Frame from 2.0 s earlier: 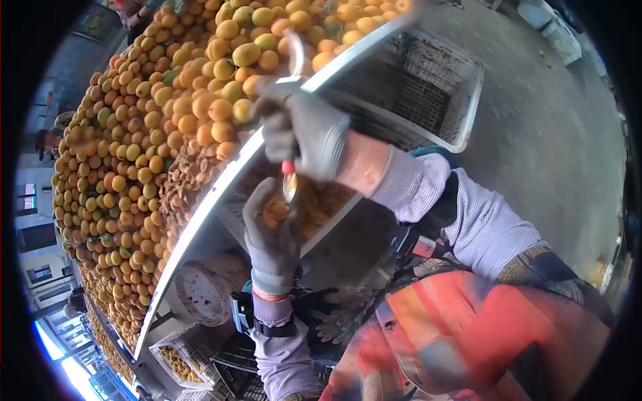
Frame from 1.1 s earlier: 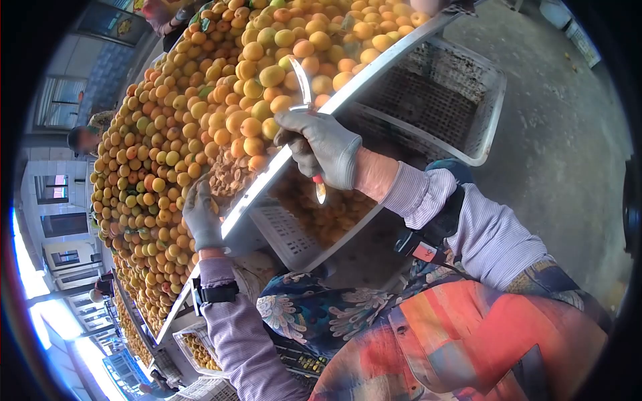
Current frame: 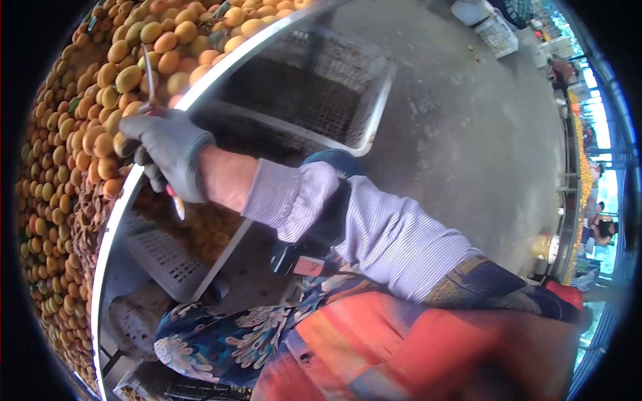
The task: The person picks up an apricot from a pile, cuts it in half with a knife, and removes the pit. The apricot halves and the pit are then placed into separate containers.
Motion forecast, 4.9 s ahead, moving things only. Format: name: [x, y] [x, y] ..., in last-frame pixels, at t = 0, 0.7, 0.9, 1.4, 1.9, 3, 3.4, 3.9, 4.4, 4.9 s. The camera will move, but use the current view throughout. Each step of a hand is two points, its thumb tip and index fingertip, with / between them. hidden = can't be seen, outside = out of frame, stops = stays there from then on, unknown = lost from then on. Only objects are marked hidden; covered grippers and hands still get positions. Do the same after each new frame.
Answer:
curved knife with red handle: [157, 120] [141, 150] [139, 158] [133, 168] [142, 153] [124, 177] [130, 247] [152, 239] [189, 235] [182, 239]
yellow apricot: hidden hidden hidden hidden hidden [67, 210] [109, 241] [111, 244] [122, 251] [117, 253]
left hand: [96, 266]/[85, 244] [85, 266]/[74, 246] [88, 278]/[75, 260] [62, 255]/[49, 240] unknown
right hand: [127, 125]/[133, 140] [119, 164]/[128, 179] [117, 178]/[126, 189] [112, 181]/[131, 197] [121, 168]/[128, 174] [112, 201]/[122, 212] [127, 274]/[141, 273] [149, 268]/[159, 266] [185, 254]/[188, 251] [171, 265]/[171, 259]

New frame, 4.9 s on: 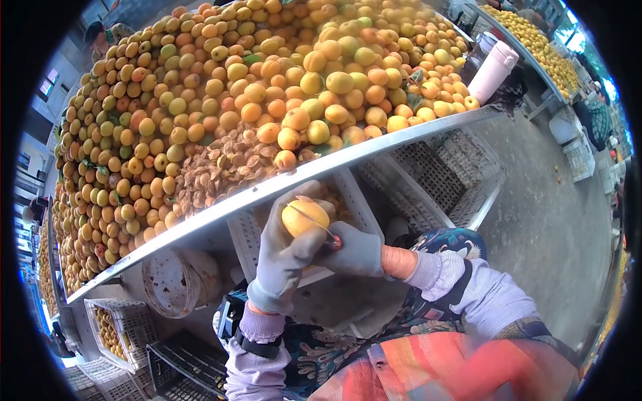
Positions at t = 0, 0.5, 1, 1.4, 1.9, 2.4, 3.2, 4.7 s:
left hand: [327, 236]/[312, 190] [323, 231]/[314, 194] [326, 232]/[315, 191] [334, 240]/[326, 210] [316, 234]/[319, 196] [323, 235]/[304, 187] [327, 236]/[308, 194] [318, 213]/[314, 194]
right hand: [310, 255]/[306, 251] [307, 257]/[303, 247] [312, 258]/[306, 241] [323, 261]/[315, 251] [322, 260]/[317, 252] [323, 252]/[328, 251] [326, 247]/[328, 250] [318, 269]/[312, 273]

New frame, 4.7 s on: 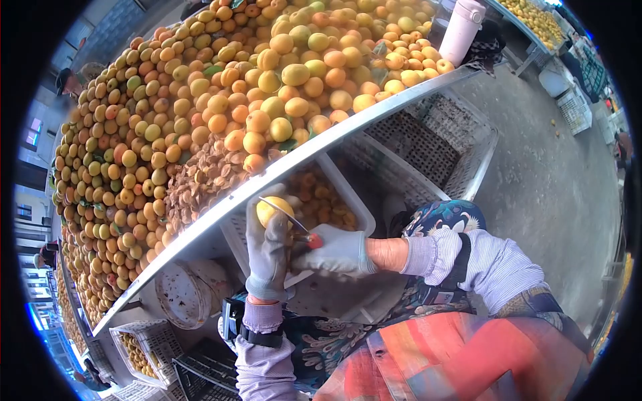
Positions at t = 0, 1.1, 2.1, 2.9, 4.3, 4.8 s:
curved knife with red handle: [312, 239] [295, 179] [290, 168] [309, 146] [303, 144] [344, 119]
yellow apricot: [274, 212] [277, 212] [251, 226] [293, 229] [269, 224] [211, 217]
left hand: [279, 214]/[281, 193] [298, 215]/[267, 188] [219, 217]/[255, 200] [270, 215]/[294, 210] [239, 210]/[266, 196] [206, 207]/[213, 195]
right hand: [296, 266]/[293, 270] [274, 185]/[269, 196] [267, 178]/[263, 183] [271, 155]/[258, 147] [287, 123]/[284, 149] [325, 93]/[321, 121]

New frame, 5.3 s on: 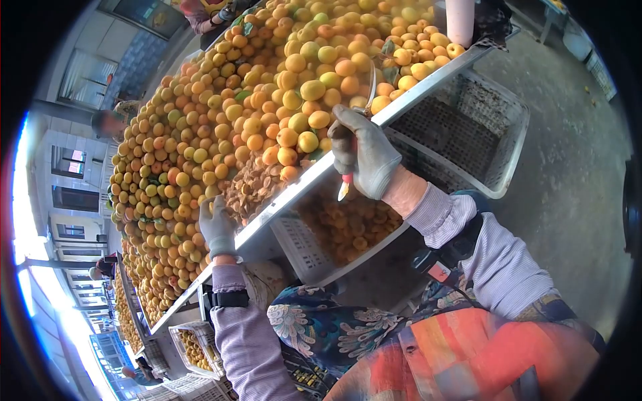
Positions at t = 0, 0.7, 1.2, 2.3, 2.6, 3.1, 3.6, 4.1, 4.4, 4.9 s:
curved knife with red handle: [361, 124] [367, 123] [363, 127] [317, 231] [311, 226] [312, 222] [325, 213] [332, 214] [334, 209] [319, 170]
yellow apricot: hidden [206, 198] [246, 222] hidden hidden hidden hidden hidden hidden hidden
small orange apricot: hidden hidden hidden [205, 222] [196, 228] [266, 212] [293, 209] [302, 216] [298, 220] [274, 210]
left hand: [219, 194]/[221, 195] [215, 189]/[209, 190] [256, 214]/[251, 205] [212, 223]/[202, 214] [198, 231]/[189, 221] [263, 225]/[261, 195] [298, 215]/[291, 197] [308, 226]/[303, 204] [304, 229]/[301, 206] [272, 221]/[273, 196]
right hand: [339, 108]/[340, 131] [343, 110]/[344, 130] [339, 121]/[342, 141] [312, 245]/[322, 241] [303, 242]/[313, 242] [304, 238]/[313, 239] [323, 221]/[329, 216] [336, 222]/[332, 216] [339, 210]/[337, 207] [304, 189]/[312, 193]

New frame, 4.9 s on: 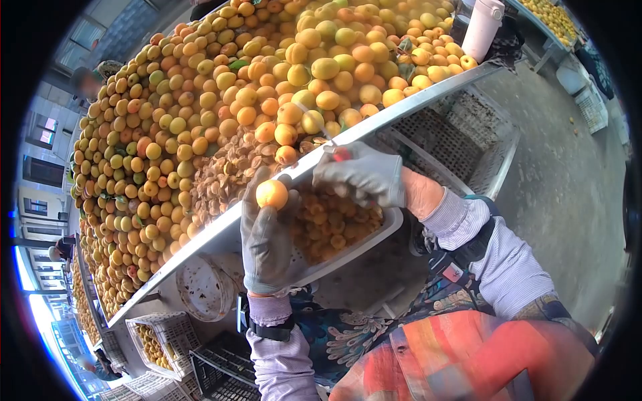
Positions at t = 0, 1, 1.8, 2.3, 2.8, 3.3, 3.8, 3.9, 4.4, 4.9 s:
curved knife with red handle: [336, 152] [330, 175] [323, 195] [332, 198] [470, 109] [336, 176] [342, 205] [346, 204] [354, 198] [334, 203]
small orange apricot: [272, 194] [274, 197] [287, 199] [291, 201] [295, 195] [290, 198] [305, 206] [308, 206] [317, 200] [307, 201]
left hand: [271, 207]/[268, 178] [253, 207]/[272, 177] [278, 205]/[291, 187] [274, 202]/[297, 190] [286, 208]/[296, 178] [278, 211]/[293, 176] [292, 214]/[310, 183] [301, 215]/[314, 185] [313, 205]/[321, 183] [300, 201]/[312, 186]
right hand: [317, 172]/[322, 178] [308, 191]/[312, 195] [313, 194]/[310, 188] [313, 206]/[306, 197] [446, 111]/[450, 112] [318, 198]/[323, 208] [327, 233]/[331, 241] [327, 229]/[329, 234] [332, 211]/[332, 213] [317, 208]/[319, 206]

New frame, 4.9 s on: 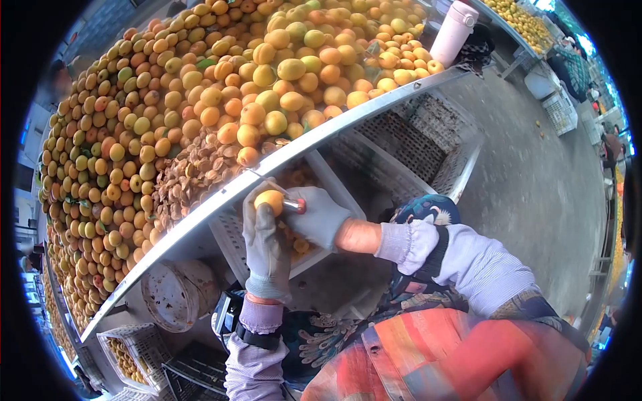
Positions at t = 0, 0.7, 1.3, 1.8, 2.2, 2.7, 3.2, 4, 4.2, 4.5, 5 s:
curved knife with red handle: [297, 205] [303, 218] [318, 224] [310, 227] [296, 223] [296, 223] [295, 214] [302, 214] [312, 211] [299, 216] [289, 234]
small orange apricot: [270, 203] [277, 218] [263, 211] [263, 216] [260, 215] [268, 213] [267, 209] [271, 210] [281, 208] [271, 210] [265, 213]
left hand: [263, 203]/[275, 188] [253, 212]/[285, 202] [259, 236]/[253, 179] [269, 230]/[253, 178] [264, 224]/[250, 183] [267, 209]/[264, 186] [266, 208]/[271, 188] [274, 211]/[277, 195] [286, 211]/[287, 192] [276, 203]/[283, 198] [264, 209]/[274, 196]
right hand: [280, 210]/[281, 209] [285, 249]/[296, 255] [294, 249]/[299, 236] [295, 250]/[302, 246] [287, 235]/[291, 232] [282, 229]/[288, 226] [285, 227]/[289, 224] [286, 235]/[292, 237] [294, 236]/[299, 238] [286, 236]/[287, 240] [278, 255]/[286, 258]

